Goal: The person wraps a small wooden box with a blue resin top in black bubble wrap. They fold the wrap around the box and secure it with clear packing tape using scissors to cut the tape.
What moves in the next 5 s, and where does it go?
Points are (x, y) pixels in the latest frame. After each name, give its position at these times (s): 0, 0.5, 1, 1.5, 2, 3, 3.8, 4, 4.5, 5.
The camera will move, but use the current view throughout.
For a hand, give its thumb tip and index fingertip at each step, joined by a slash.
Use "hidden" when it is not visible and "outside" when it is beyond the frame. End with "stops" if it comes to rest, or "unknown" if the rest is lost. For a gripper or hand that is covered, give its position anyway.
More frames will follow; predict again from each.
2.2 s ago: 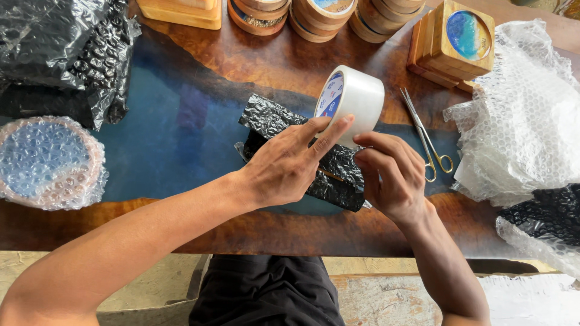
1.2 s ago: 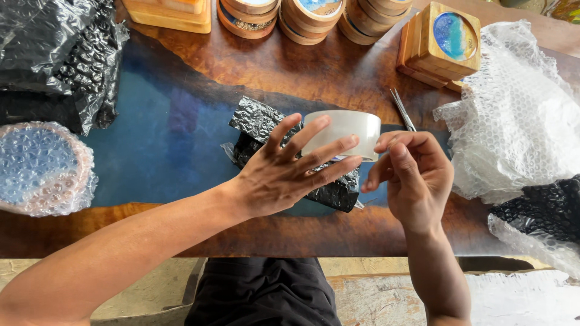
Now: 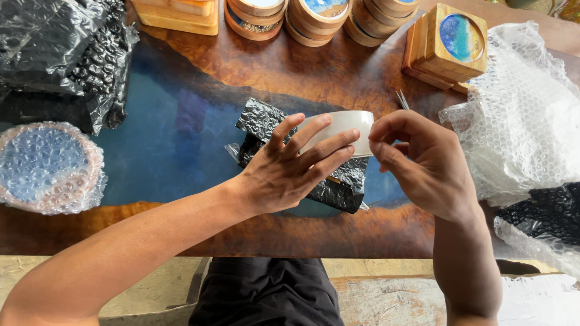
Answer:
roll of clear packing tape: (337, 134) (337, 135) (339, 135) (338, 134) (336, 132) (403, 114) (373, 119) stops
left hand: (327, 155)/(348, 149) (330, 156)/(346, 149) (326, 157)/(350, 148) (320, 156)/(347, 147) (317, 152)/(346, 145) (311, 160)/(324, 131) (311, 160)/(323, 137) (314, 159)/(316, 147) (320, 155)/(313, 149) (302, 172)/(306, 158)
right hand: (370, 142)/(372, 141) (386, 138)/(383, 132) (360, 154)/(365, 132) (362, 144)/(364, 146) (378, 160)/(380, 159) (414, 95)/(446, 86) (444, 83)/(450, 75) (413, 116)/(411, 127) (319, 177)/(318, 181) (321, 178)/(321, 180)

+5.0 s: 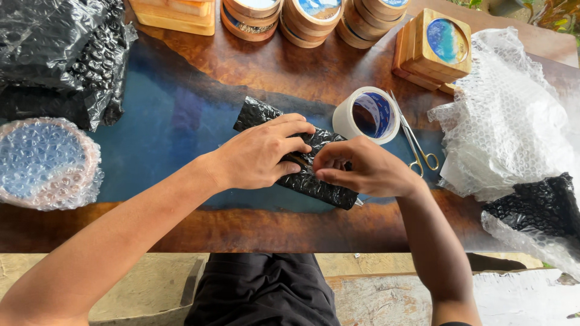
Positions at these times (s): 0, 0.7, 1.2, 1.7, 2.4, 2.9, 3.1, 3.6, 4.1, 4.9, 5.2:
roll of clear packing tape: (366, 117) (366, 117) (366, 117) (366, 117) (366, 117) (366, 117) (366, 117) (366, 117) (382, 104) (307, 158) (321, 153)
left hand: (299, 168)/(302, 154) (299, 168)/(302, 155) (299, 168)/(301, 153) (297, 169)/(301, 154) (298, 169)/(302, 153) (300, 169)/(309, 149) (302, 169)/(323, 157) (313, 189)/(331, 151) (299, 136)/(307, 114) (279, 132)/(299, 103) (297, 147)/(301, 106)
right hand: (318, 173)/(317, 175) (313, 177)/(313, 184) (309, 179)/(313, 173) (316, 172)/(315, 161) (323, 165)/(321, 159) (325, 161)/(328, 153) (328, 160)/(329, 154) (370, 140)/(372, 104) (374, 142)/(393, 81) (333, 203)/(323, 187) (363, 193)/(350, 156)

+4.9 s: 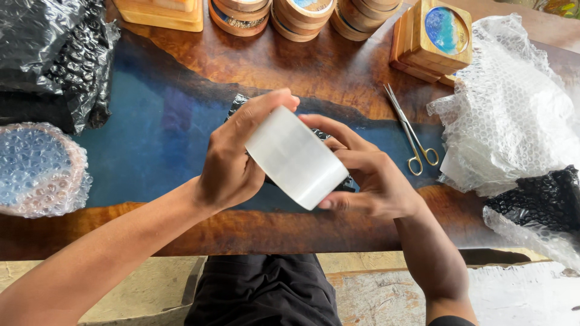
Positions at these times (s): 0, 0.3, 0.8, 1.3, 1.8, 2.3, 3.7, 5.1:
roll of clear packing tape: (296, 158) (311, 152) (317, 166) (292, 154) (309, 151) (300, 166) (335, 139) (304, 159)
left hand: (266, 132)/(284, 101) (285, 147)/(288, 104) (283, 183)/(292, 125) (282, 181)/(273, 148) (283, 171)/(301, 140) (302, 190)/(307, 154) (302, 181)/(307, 153) (294, 178)/(270, 190)
right hand: (323, 205)/(314, 188) (354, 194)/(341, 154) (351, 208)/(345, 152) (305, 182)/(320, 136) (333, 170)/(327, 119) (307, 185)/(320, 135) (309, 150)/(311, 116) (305, 152)/(313, 119)

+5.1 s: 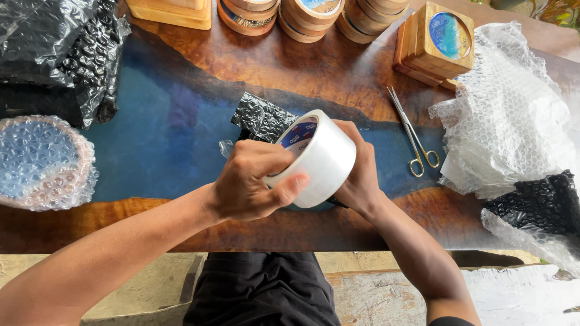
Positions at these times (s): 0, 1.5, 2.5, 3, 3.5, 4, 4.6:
roll of clear packing tape: (313, 158) (332, 167) (318, 170) (312, 174) (314, 176) stops
left hand: (304, 176)/(278, 188) (288, 198)/(311, 191) (291, 193)/(305, 183) (295, 193)/(308, 190) (288, 190)/(320, 179) (290, 189)/(308, 186) (286, 189)/(315, 183)
right hand: (312, 152)/(322, 119) (357, 140)/(362, 121) (333, 142)/(337, 117) (332, 152)/(330, 132) (326, 148)/(328, 121) (329, 153)/(329, 130) (328, 154)/(330, 127)

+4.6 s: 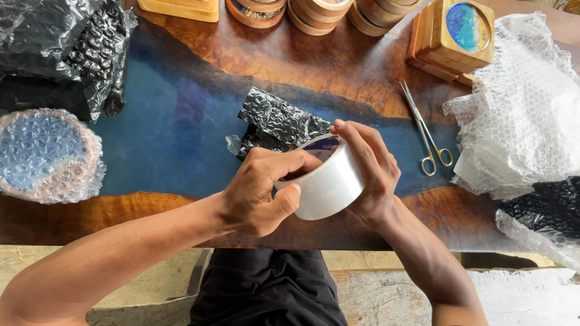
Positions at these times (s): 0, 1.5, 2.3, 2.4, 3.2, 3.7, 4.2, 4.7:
left hand: (292, 186)/(322, 181) (297, 190)/(326, 170) (290, 196)/(326, 167) (293, 195)/(328, 167) (300, 183)/(307, 192) (293, 180)/(309, 190) (291, 189)/(315, 189) (292, 182)/(309, 187)
right hand: (336, 151)/(339, 123) (325, 159)/(335, 123) (323, 152)/(323, 121) (326, 148)/(322, 120) (337, 147)/(333, 132) stops

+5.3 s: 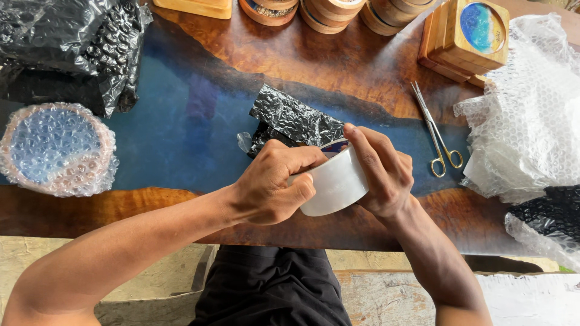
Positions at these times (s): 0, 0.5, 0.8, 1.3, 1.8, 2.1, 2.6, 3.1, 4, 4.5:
roll of clear packing tape: (329, 177) (333, 179) (328, 176) (336, 178) (338, 175) (343, 162) (344, 160) (351, 159) (350, 158) (324, 135)
left hand: (309, 176)/(322, 185) (306, 183)/(328, 189) (307, 178)/(324, 185) (307, 181)/(339, 179) (325, 189)/(348, 164) (329, 199)/(340, 158) (321, 198)/(334, 164) (319, 194)/(340, 166) (323, 189)/(341, 161) (331, 156)/(337, 154)
right hand: (350, 149)/(346, 128) (348, 149)/(348, 128) (352, 147)/(346, 128) (350, 150)/(351, 126) (332, 162)/(337, 124) (347, 143)/(360, 117) (346, 145)/(368, 113) (351, 147)/(374, 113) (345, 145)/(367, 110) (340, 192)/(377, 131)

